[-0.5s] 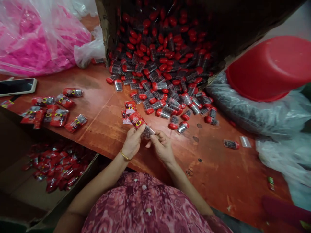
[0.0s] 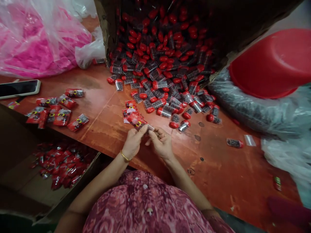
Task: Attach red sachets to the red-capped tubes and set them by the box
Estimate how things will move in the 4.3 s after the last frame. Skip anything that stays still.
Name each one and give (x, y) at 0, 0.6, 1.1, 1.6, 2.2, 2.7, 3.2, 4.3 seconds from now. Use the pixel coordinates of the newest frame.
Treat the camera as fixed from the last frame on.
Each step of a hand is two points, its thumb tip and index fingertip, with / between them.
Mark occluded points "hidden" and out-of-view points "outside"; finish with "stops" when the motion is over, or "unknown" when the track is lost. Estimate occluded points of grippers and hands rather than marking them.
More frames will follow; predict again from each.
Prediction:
red sachet with tube inside: (140, 124) (91, 124) (79, 130) stops
red printed sachet: hidden hidden hidden (138, 112) (151, 131) (148, 128) (145, 128) (144, 129)
red-capped tube: hidden hidden hidden hidden (174, 129) (173, 128) (153, 143) (158, 140)
left hand: (149, 125)/(152, 128) (94, 118)/(107, 115) (131, 110)/(129, 105) (140, 114)/(142, 112) (156, 129)/(153, 131) (150, 125)/(147, 129) (146, 123)/(144, 125) (145, 124)/(146, 128)
right hand: (149, 132)/(148, 131) (161, 120)/(164, 117) (166, 134)/(164, 130) (162, 127)/(161, 122) (157, 128)/(155, 136) (176, 130)/(170, 124) (160, 143)/(152, 135) (157, 146)/(161, 138)

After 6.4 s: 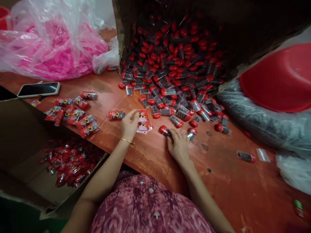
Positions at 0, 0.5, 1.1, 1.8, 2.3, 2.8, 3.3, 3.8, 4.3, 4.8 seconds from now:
red printed sachet: hidden hidden (151, 122) (148, 134) (149, 130) (153, 134) (152, 126) (149, 122) (149, 123) (146, 123)
red-capped tube: (165, 131) (166, 134) (167, 134) (169, 133) (168, 135) (164, 146) (161, 140) (160, 134) (157, 133) (152, 130)
left hand: (138, 114)/(138, 111) (145, 123)/(147, 119) (150, 121)/(152, 118) (155, 134)/(150, 137) (151, 128)/(147, 132) (154, 131)/(151, 135) (160, 133)/(158, 132) (158, 128)/(159, 131) (160, 126)/(160, 127) (156, 126)/(157, 127)
right hand: (168, 136)/(167, 129) (167, 139)/(167, 132) (158, 129)/(155, 126) (159, 137)/(155, 142) (166, 139)/(170, 134) (164, 152)/(165, 142) (160, 145)/(162, 138) (158, 141)/(162, 133) (156, 139)/(158, 131) (154, 139)/(154, 131)

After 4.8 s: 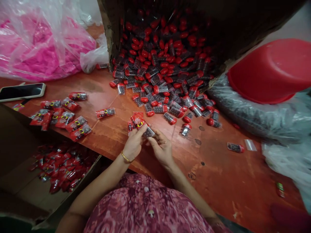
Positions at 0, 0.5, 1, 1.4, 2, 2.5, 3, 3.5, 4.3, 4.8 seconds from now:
red printed sachet: (105, 113) (105, 113) (105, 113) (105, 113) (124, 105) (91, 107) stops
red printed sachet: (139, 122) (140, 128) (123, 117) (85, 118) (85, 121) stops
red-capped tube: (170, 118) (170, 118) (170, 118) (166, 121) stops
red sachet with tube inside: (75, 124) (75, 124) (75, 124) (66, 129) stops
left hand: (149, 124)/(151, 126) (150, 131)/(150, 131) (130, 119)/(133, 120) (79, 116)/(86, 106) (128, 109)/(122, 102) (129, 112)/(126, 106) (136, 117)/(136, 114) (138, 133)/(134, 130) (137, 113)/(137, 110) (133, 114)/(133, 110)
right hand: (148, 138)/(147, 129) (145, 138)/(146, 136) (149, 126)/(153, 120) (169, 125)/(165, 119) (164, 125)/(164, 120) (163, 124)/(164, 119) (164, 124)/(166, 118) (136, 119)/(141, 117) (139, 126)/(141, 120) (142, 123)/(140, 120)

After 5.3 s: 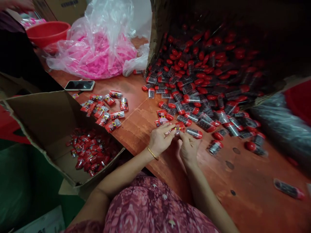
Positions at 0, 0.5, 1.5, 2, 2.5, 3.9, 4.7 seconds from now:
red printed sachet: (176, 128) (181, 127) (174, 131) (173, 131) (172, 133) (171, 129) (169, 127)
red-capped tube: (194, 133) (194, 133) (194, 132) (192, 139) (191, 140) (178, 138) (170, 130)
left hand: (174, 130)/(177, 126) (176, 130)/(176, 127) (178, 132)/(173, 134) (174, 129)/(170, 132) (174, 130)/(170, 134) (183, 136)/(178, 136) (180, 131)/(178, 137)
right hand: (179, 132)/(176, 137) (182, 132)/(178, 134) (189, 132)/(191, 130) (191, 149)/(199, 137) (195, 145)/(192, 143) (184, 143)/(177, 145) (178, 137)/(172, 137)

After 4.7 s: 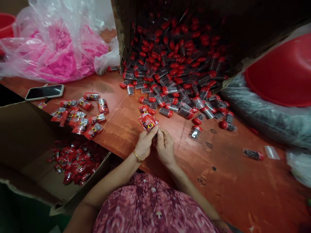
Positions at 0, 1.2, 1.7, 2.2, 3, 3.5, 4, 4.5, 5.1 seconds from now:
red printed sachet: (103, 106) hidden (122, 100) (149, 120) (122, 117) hidden hidden hidden hidden
right hand: (159, 132)/(155, 133) (146, 132)/(147, 138) (149, 123)/(146, 122) (153, 122)/(151, 114) (158, 125)/(160, 115) (192, 132)/(196, 126) (191, 134)/(192, 125) stops

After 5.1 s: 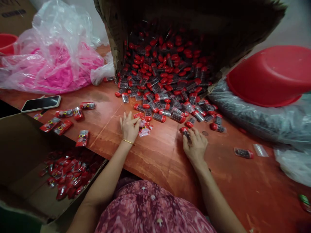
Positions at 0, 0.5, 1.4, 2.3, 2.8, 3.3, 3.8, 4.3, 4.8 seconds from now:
red printed sachet: (142, 122) (153, 125) (155, 130) (155, 131) (150, 128) (146, 126) (91, 126) (87, 126) (87, 126)
red-capped tube: (186, 134) (187, 133) (186, 133) (164, 140) (153, 130) (150, 126) hidden hidden hidden
red printed sachet: hidden hidden hidden hidden hidden hidden hidden (139, 118) (146, 125)
red-capped tube: hidden (191, 122) (191, 122) (191, 122) (191, 122) (191, 122) (191, 122) (172, 138) (171, 135)
left hand: (140, 120)/(140, 118) (152, 126)/(151, 125) (157, 128)/(154, 130) (164, 135)/(159, 134) (159, 131)/(157, 132) (157, 132)/(154, 130) (94, 118)/(106, 117) (140, 121)/(142, 120) (146, 126)/(147, 123)
right hand: (183, 136)/(184, 129) (157, 127)/(154, 132) (188, 138)/(186, 134) (170, 141)/(164, 139) (161, 133)/(160, 134) (154, 132)/(153, 133) (194, 126)/(189, 117) (178, 141)/(173, 134) (152, 127)/(149, 127)

